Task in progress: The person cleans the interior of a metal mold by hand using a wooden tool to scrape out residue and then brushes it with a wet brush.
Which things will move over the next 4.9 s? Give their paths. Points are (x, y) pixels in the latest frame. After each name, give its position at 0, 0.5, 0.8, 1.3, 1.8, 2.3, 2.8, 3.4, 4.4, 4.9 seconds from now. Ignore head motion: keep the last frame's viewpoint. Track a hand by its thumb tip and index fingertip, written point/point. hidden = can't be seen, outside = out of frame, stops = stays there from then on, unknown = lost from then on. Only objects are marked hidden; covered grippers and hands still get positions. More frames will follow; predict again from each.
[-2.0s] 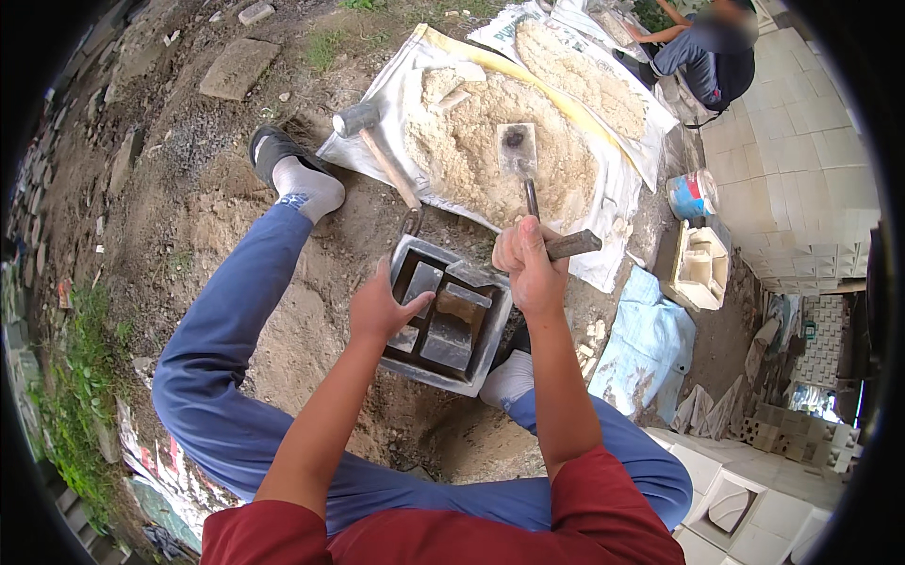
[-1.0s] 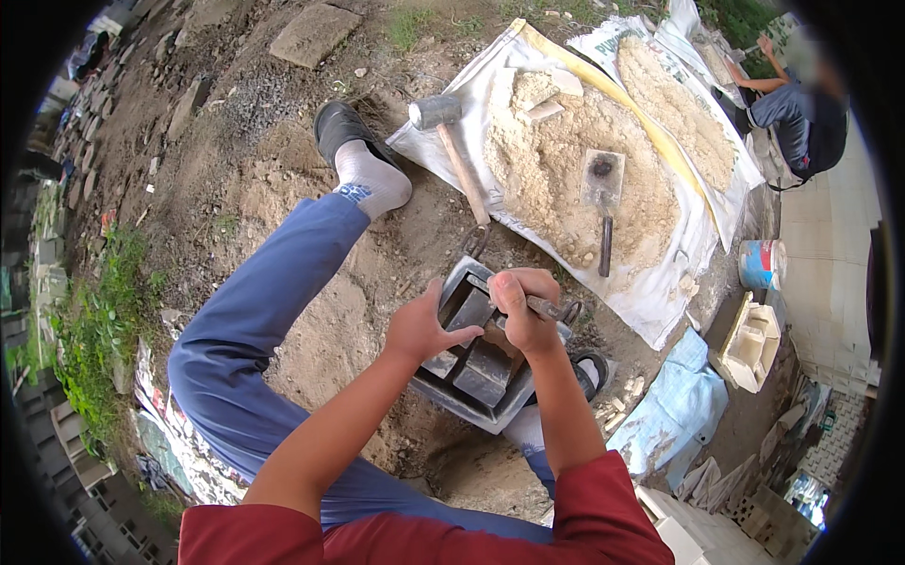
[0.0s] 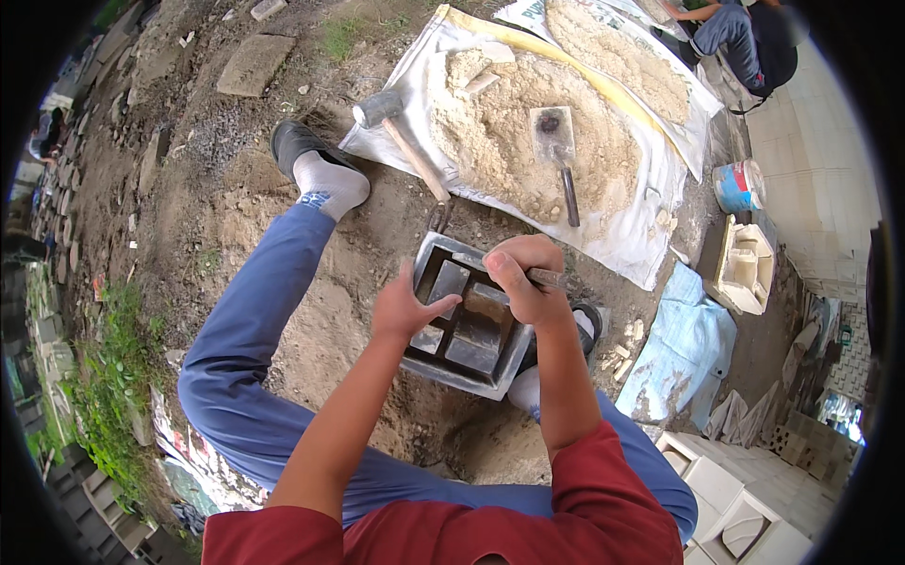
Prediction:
flat-headed tamping tool: (518, 273) (532, 278) (522, 275) (580, 285) (555, 282) (551, 282) (544, 287) (522, 282) (536, 277) (521, 258)
left hand: (457, 303)/(407, 261) (457, 301)/(416, 269) (457, 300)/(417, 273) (453, 298)/(414, 272) (448, 296)/(408, 267) (450, 295)/(413, 266) (454, 296)/(413, 269) (457, 297)/(420, 271) (449, 275)/(412, 263) (449, 274)/(414, 264)
right hand: (486, 257)/(497, 278) (505, 260)/(510, 283) (490, 255)/(490, 269) (549, 265)/(546, 289) (523, 267)/(519, 282) (512, 266)/(510, 284) (508, 272)/(504, 272) (490, 266)/(490, 276) (541, 234)/(524, 257) (511, 229)/(495, 251)

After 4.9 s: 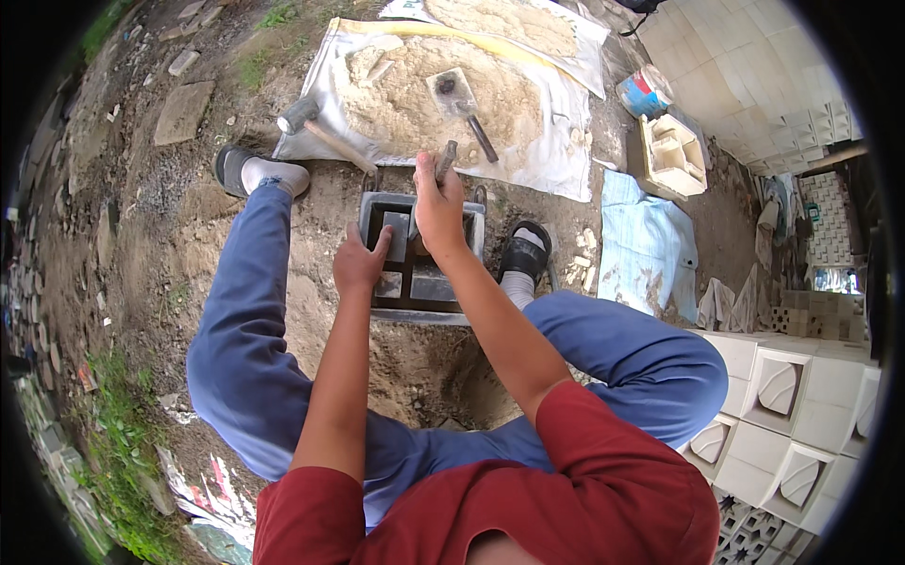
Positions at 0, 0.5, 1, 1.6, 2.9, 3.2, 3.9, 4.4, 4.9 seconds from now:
flat-headed tamping tool: (438, 177) (429, 187) (430, 193) (422, 196) (436, 197) (420, 197) (435, 187) (430, 183) (432, 208)
right hand: (421, 155)/(416, 179) (394, 178)/(420, 201) (445, 160)/(436, 206) (421, 169)/(431, 204) (447, 153)/(438, 208) (422, 155)/(421, 209) (403, 166)/(421, 200) (389, 164)/(408, 200) (403, 183)/(413, 216)

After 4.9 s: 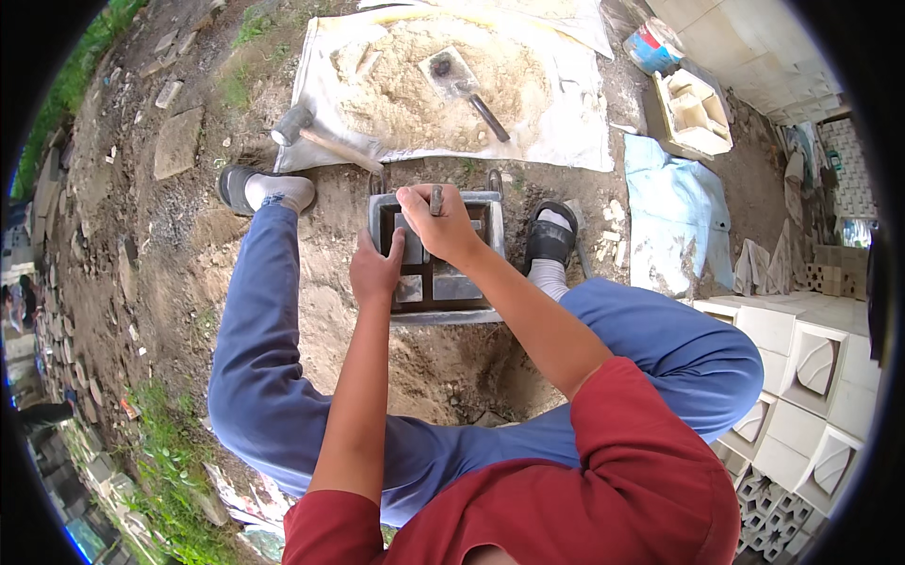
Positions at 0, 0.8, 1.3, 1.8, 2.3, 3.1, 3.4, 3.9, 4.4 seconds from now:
flat-headed tamping tool: (434, 210) (427, 208) (439, 216) (438, 225) (534, 287) (596, 402) (592, 402) (596, 367) (595, 340)
left hand: (403, 232)/(373, 240) (398, 233)/(372, 241) (394, 234)/(368, 242) (373, 226)/(366, 233) (399, 262)/(387, 230) (451, 303)/(419, 287) (443, 296)/(420, 287) (421, 260)/(405, 230) (406, 237)/(394, 204)
right hand: (398, 190)/(416, 222) (393, 196)/(418, 226) (394, 197)/(415, 231) (403, 205)/(420, 240) (510, 229)/(501, 283) (612, 357)/(603, 385) (614, 354)/(602, 384) (612, 325)/(603, 363) (591, 307)/(587, 344)

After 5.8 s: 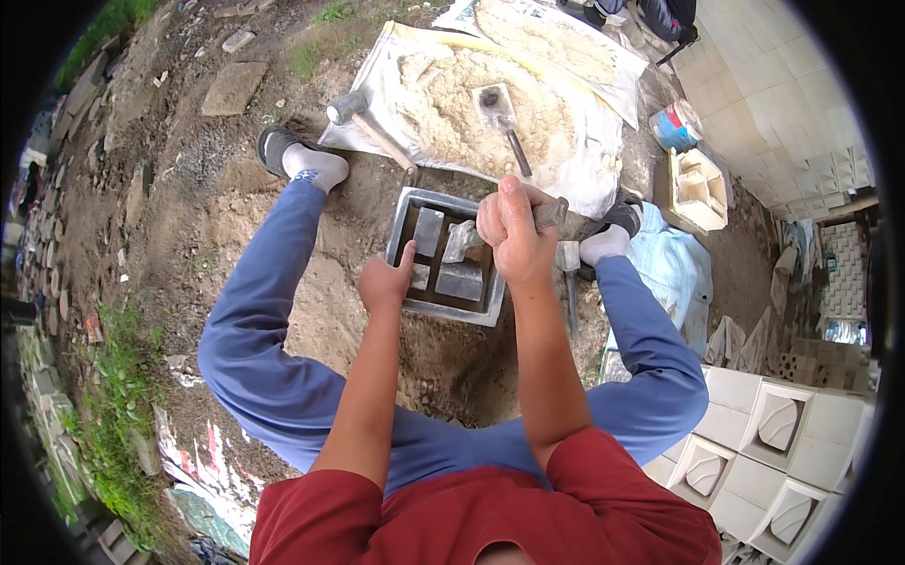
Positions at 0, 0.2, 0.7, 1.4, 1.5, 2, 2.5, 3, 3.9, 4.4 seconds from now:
flat-headed tamping tool: (506, 227) (484, 226) (458, 230) (458, 242) (457, 254) (451, 262) (466, 260) (450, 247) (457, 244) (464, 233)
left hand: (414, 244)/(390, 271) (409, 244)/(389, 272) (394, 245)/(386, 275) (390, 246)/(386, 278) (395, 243)/(391, 275) (392, 246)/(388, 279) (398, 244)/(393, 277) (390, 247)/(385, 277) (400, 244)/(393, 274) (391, 244)/(387, 275)
right hand: (506, 178)/(510, 231) (485, 176)/(493, 226) (440, 183)/(454, 227) (432, 209)/(449, 247) (430, 228)/(443, 258) (425, 240)/(433, 268) (440, 235)/(451, 265) (424, 224)/(431, 255) (433, 217)/(450, 244) (455, 197)/(472, 230)

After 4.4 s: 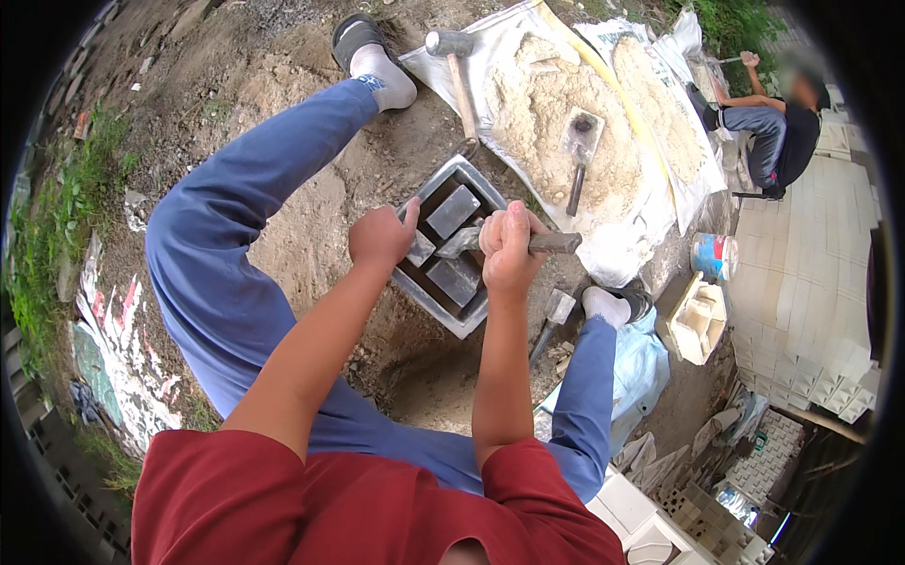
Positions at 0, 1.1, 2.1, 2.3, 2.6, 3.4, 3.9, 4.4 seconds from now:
flat-headed tamping tool: (502, 242) (495, 226) (564, 253) (534, 247) (510, 231) (507, 233) (488, 239) (477, 238)
right hand: (517, 202)/(511, 243) (488, 187)/(482, 223) (608, 250)/(563, 271) (551, 240)/(530, 256) (542, 249)/(513, 243) (482, 229)/(499, 253) (461, 215)/(471, 247) (451, 211)/(466, 241)

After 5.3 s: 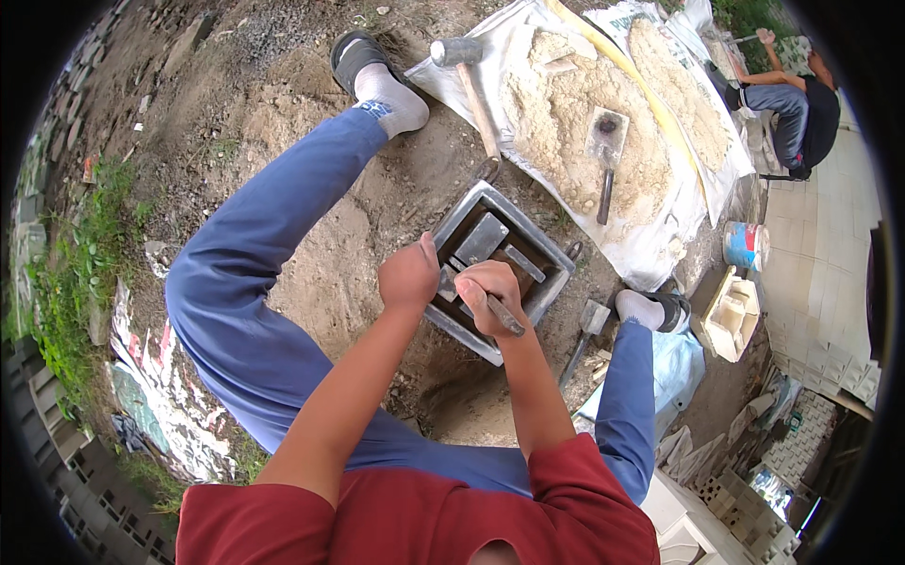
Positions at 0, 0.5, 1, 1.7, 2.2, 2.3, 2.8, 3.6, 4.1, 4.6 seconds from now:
flat-headed tamping tool: (488, 299) (508, 294) (573, 342) (564, 322) (558, 312) (557, 321) (544, 311) (569, 339) (547, 303) (547, 301)
right hand: (454, 279)/(464, 294) (490, 278)/(500, 300) (578, 353)/(579, 351) (535, 302)/(546, 316) (536, 292)/(541, 306) (532, 294)/(539, 311) (534, 294)/(544, 314) (546, 319)/(553, 343) (535, 291)/(537, 307) (529, 285)/(531, 297)

